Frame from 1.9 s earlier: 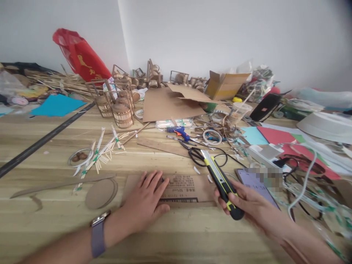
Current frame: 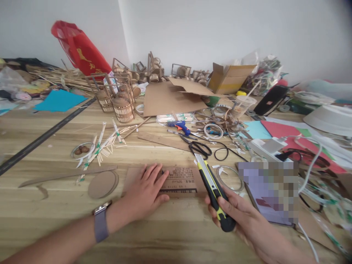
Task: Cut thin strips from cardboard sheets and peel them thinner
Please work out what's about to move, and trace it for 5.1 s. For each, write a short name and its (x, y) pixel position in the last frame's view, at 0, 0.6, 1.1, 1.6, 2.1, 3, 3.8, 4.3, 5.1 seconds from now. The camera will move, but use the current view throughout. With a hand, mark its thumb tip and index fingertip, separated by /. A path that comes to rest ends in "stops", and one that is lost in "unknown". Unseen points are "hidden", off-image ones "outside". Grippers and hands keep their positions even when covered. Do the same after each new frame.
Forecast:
black and yellow utility knife: (215, 192) (210, 189) (225, 190) (228, 192) (220, 190) (225, 196) (229, 204) (224, 207) (224, 197)
printed cardboard piece: (167, 181) (167, 181) (167, 181) (162, 175) (162, 175) (162, 175) (162, 175) (161, 173) (165, 179)
left hand: (169, 197)/(167, 173) (168, 196)/(167, 173) (168, 197)/(167, 173) (160, 188)/(166, 175) (157, 188)/(163, 168) (158, 194)/(164, 169) (157, 187)/(166, 175) (158, 186)/(169, 176) (164, 198)/(179, 189)
right hand: (215, 195)/(206, 197) (211, 193)/(205, 202) (225, 186)/(224, 201) (230, 199)/(222, 183) (231, 198)/(217, 182) (238, 206)/(223, 190) (236, 211)/(222, 193) (231, 215)/(221, 195) (228, 203)/(220, 188)

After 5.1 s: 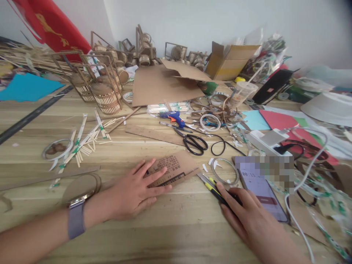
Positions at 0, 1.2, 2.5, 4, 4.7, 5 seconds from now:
black and yellow utility knife: (219, 194) (213, 196) (202, 178) (199, 201) (200, 199) (198, 196)
printed cardboard piece: (156, 178) (151, 186) (149, 198) stops
left hand: (155, 198)/(171, 187) (157, 200)/(172, 190) (163, 216)/(175, 179) (173, 176)/(183, 167) (173, 178)/(183, 170) (173, 177)/(182, 170)
right hand: (223, 202)/(216, 184) (216, 201)/(208, 184) (206, 183)/(200, 170) (208, 210)/(196, 191) (204, 203)/(193, 188) (202, 200)/(192, 185)

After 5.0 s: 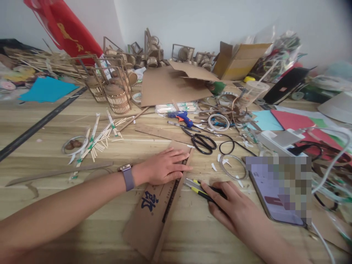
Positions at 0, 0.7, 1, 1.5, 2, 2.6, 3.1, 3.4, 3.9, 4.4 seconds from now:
black and yellow utility knife: (208, 194) (206, 194) (205, 196) (205, 206) (199, 237) (195, 260) outside (237, 205) (232, 192) (232, 192)
printed cardboard piece: (159, 197) (159, 197) (159, 197) (159, 197) (159, 197) (159, 197) (159, 197) (160, 197) (154, 185) (154, 180)
thin cardboard strip: hidden hidden hidden hidden hidden hidden hidden hidden (161, 194) (156, 180)
left hand: (183, 175)/(191, 169) (182, 172)/(191, 168) (182, 171)/(191, 168) (182, 171)/(191, 168) (181, 171)/(190, 168) (180, 170)/(190, 167) (180, 171)/(191, 167) (184, 180)/(178, 160) (154, 202)/(151, 199) (146, 187)/(140, 201)
right hand: (213, 198)/(202, 183) (211, 202)/(202, 185) (211, 206)/(201, 188) (212, 213)/(201, 196) (212, 245)/(193, 226) outside/(188, 249) outside/(207, 256) (240, 219)/(232, 192) (191, 173)/(183, 169) (197, 156)/(192, 154)

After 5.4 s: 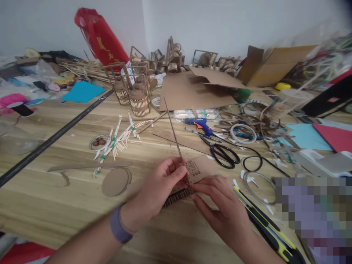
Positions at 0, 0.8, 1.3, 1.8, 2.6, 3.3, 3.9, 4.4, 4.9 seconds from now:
thin cardboard strip: (175, 139) (171, 143) (166, 135) (162, 123) (174, 136) (183, 143) (186, 134) (187, 141) (189, 133)
left hand: (193, 167)/(187, 163) (199, 174)/(195, 179) (198, 177)/(192, 178) (194, 181)/(192, 183) (197, 181)/(194, 181) (198, 180)/(196, 188) (194, 185)/(191, 192) (197, 186)/(196, 190) (193, 192)/(197, 185)
right hand: (194, 190)/(191, 189) (197, 187)/(196, 195) (200, 189)/(195, 194) (198, 189)/(194, 196) (200, 191)/(197, 200) (199, 192)/(199, 204) (198, 192)/(198, 204) (199, 192)/(197, 204) (203, 189)/(201, 199)

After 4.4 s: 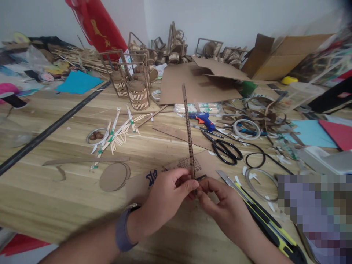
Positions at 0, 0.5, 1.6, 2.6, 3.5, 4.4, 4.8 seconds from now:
thin cardboard strip: (189, 136) (192, 128) (183, 132) (206, 155) (222, 147) (210, 153) (201, 153)
left hand: (198, 183)/(197, 187) (194, 188)/(198, 182) (187, 191)/(190, 190) (188, 188)/(191, 195) (191, 184)/(190, 192) (192, 193)/(193, 200) (198, 188)/(195, 201)
right hand: (200, 189)/(198, 201) (204, 186)/(202, 195) (199, 186)/(197, 194) (200, 186)/(199, 195) (202, 187)/(200, 184) (212, 188)/(207, 193) (206, 188)/(201, 191)

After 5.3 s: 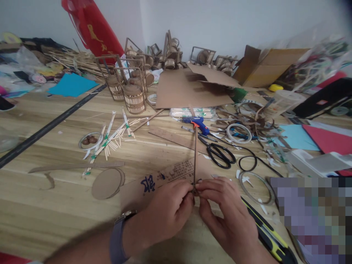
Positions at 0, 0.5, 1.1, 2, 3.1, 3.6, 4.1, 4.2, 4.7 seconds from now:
thin cardboard strip: (195, 158) (195, 161) (196, 160) (187, 158) (199, 156) (198, 155) (195, 165) (190, 169) (191, 168)
left hand: (189, 194)/(191, 205) (194, 192)/(194, 206) (188, 194)/(186, 204) (188, 194)/(183, 207) (191, 190)/(195, 205) (196, 187)/(197, 203) (198, 195)/(200, 209) (201, 194)/(203, 207) (199, 193)/(200, 211)
right hand: (204, 193)/(197, 198) (203, 194)/(196, 200) (201, 194)/(195, 201) (198, 193)/(194, 200) (204, 192)/(198, 195) (198, 195)/(194, 189) (206, 191)/(200, 192) stops

